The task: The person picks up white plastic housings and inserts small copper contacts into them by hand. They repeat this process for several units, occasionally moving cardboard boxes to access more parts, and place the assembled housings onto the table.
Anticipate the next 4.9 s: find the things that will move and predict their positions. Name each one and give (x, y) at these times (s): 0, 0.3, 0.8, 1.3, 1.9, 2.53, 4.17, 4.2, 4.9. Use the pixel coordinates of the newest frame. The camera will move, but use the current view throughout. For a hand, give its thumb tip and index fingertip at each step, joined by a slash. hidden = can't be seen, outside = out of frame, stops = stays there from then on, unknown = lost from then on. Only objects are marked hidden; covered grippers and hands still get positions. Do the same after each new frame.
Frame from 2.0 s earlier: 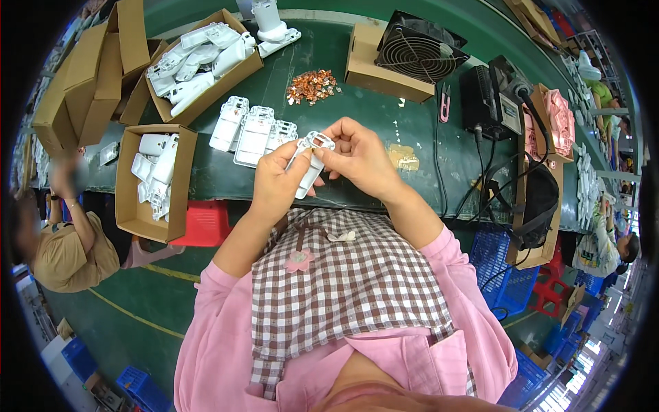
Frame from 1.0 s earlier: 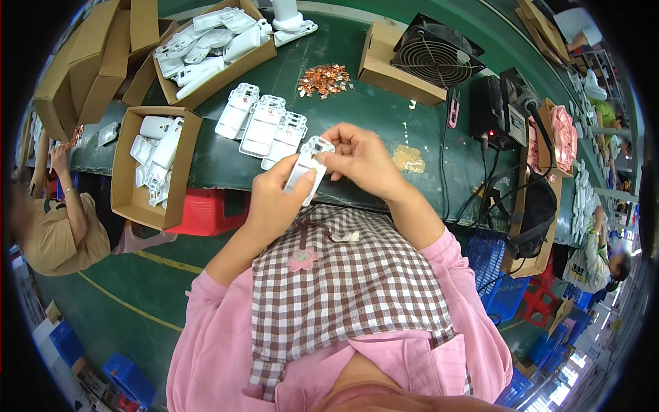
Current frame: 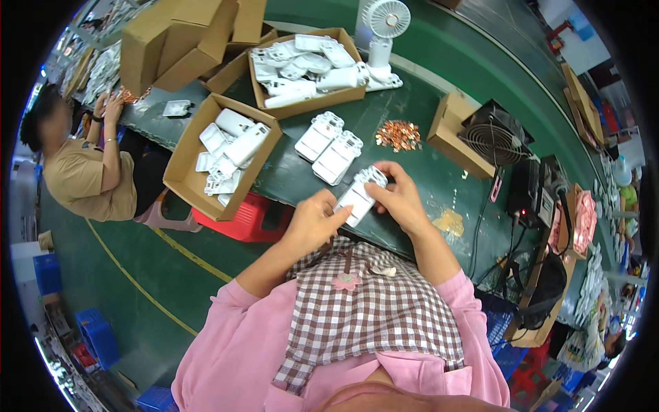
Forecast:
stack of white plastic housings: (359, 196) (368, 212) (318, 225) (120, 51) (132, 46) (97, 73) (397, 133) (395, 130) (381, 105)
empty shallow cardboard box: (145, 49) (145, 49) (145, 49) (145, 49) (162, 9) outside (426, 233) (425, 232) (405, 219)
left hand: (349, 209)/(336, 212) (357, 231)/(340, 210) (322, 238)/(334, 214) (127, 55)/(127, 38) (136, 53)/(133, 31) (110, 75)/(98, 44) (407, 135)/(410, 126) (405, 132)/(408, 123) (395, 111)/(382, 100)
right hand: (367, 186)/(373, 170) (376, 207)/(381, 185) (341, 239)/(337, 194) unknown

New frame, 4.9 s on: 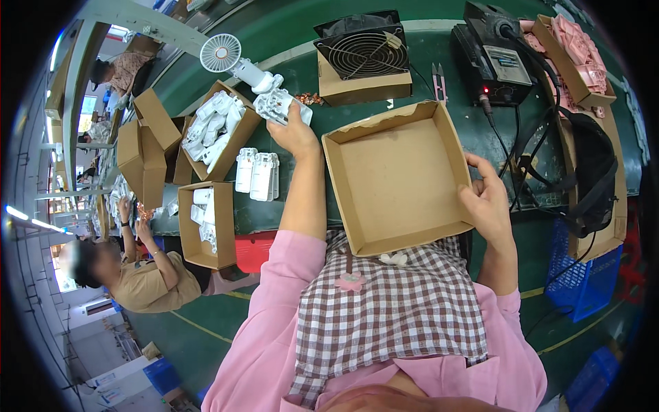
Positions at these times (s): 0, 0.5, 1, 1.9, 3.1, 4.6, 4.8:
stack of white plastic housings: (281, 107) (276, 75) (258, 160) (282, 218) (257, 217) (253, 222) (254, 222)
empty shallow cardboard box: (397, 178) (391, 178) (387, 163) (385, 154) (377, 155) (357, 166) (357, 166)
left hand: (293, 103)/(281, 102) (287, 68)/(272, 67) (269, 158)/(262, 142) (290, 226)/(283, 206) (265, 225)/(259, 206) (261, 228)/(258, 212) (262, 229)/(259, 212)
right hand: (465, 189)/(463, 157) (459, 193)/(457, 160) (446, 180)/(452, 152) (452, 158)/(450, 151) (461, 152)/(459, 163) (437, 195)/(441, 182) (436, 217)/(443, 200)

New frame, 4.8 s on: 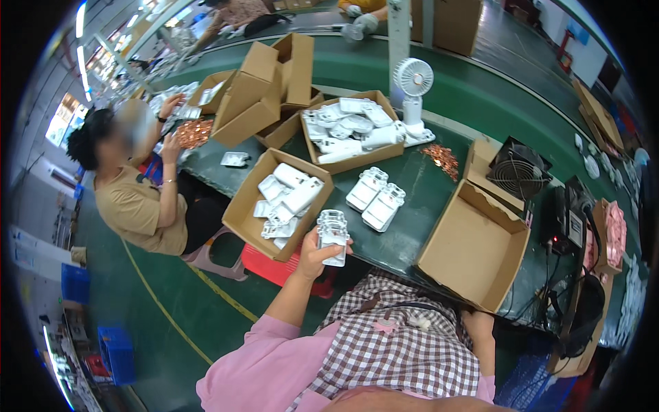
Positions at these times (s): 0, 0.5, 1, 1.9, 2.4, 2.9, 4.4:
stack of white plastic housings: (333, 236) (331, 242) (334, 242) (333, 241) (330, 242) (335, 211) (330, 196)
left hand: (340, 247)/(341, 229) (336, 253)/(340, 232) (339, 251)/(341, 232) (338, 250)/(342, 233) (337, 250)/(339, 234) (344, 222)/(338, 198) (340, 205)/(339, 186)
right hand: (462, 310)/(472, 300) (462, 274)/(463, 262) (412, 118)/(426, 102) (405, 111)/(409, 104) (407, 117)/(419, 106) (440, 156)/(442, 134) (508, 262)/(521, 244)

